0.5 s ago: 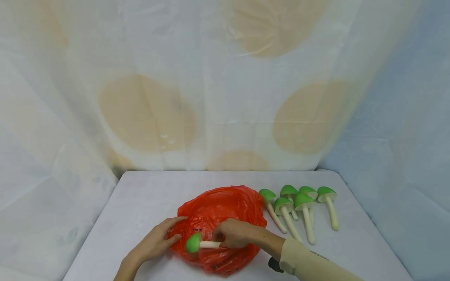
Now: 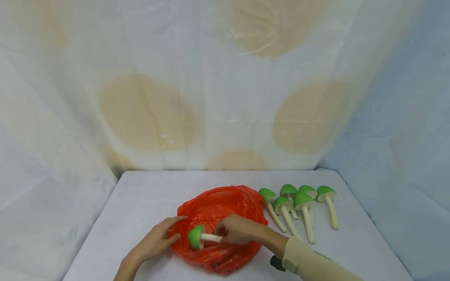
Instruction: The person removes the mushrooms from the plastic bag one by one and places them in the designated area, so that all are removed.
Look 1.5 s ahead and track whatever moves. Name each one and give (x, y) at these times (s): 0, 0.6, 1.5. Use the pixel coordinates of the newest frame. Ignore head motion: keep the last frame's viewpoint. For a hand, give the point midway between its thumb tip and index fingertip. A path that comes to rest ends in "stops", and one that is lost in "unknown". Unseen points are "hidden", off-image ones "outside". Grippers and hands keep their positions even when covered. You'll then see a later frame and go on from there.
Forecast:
green-capped mushroom: (206, 237) (209, 227) (233, 200)
right hand: (219, 241) (222, 234) (241, 210)

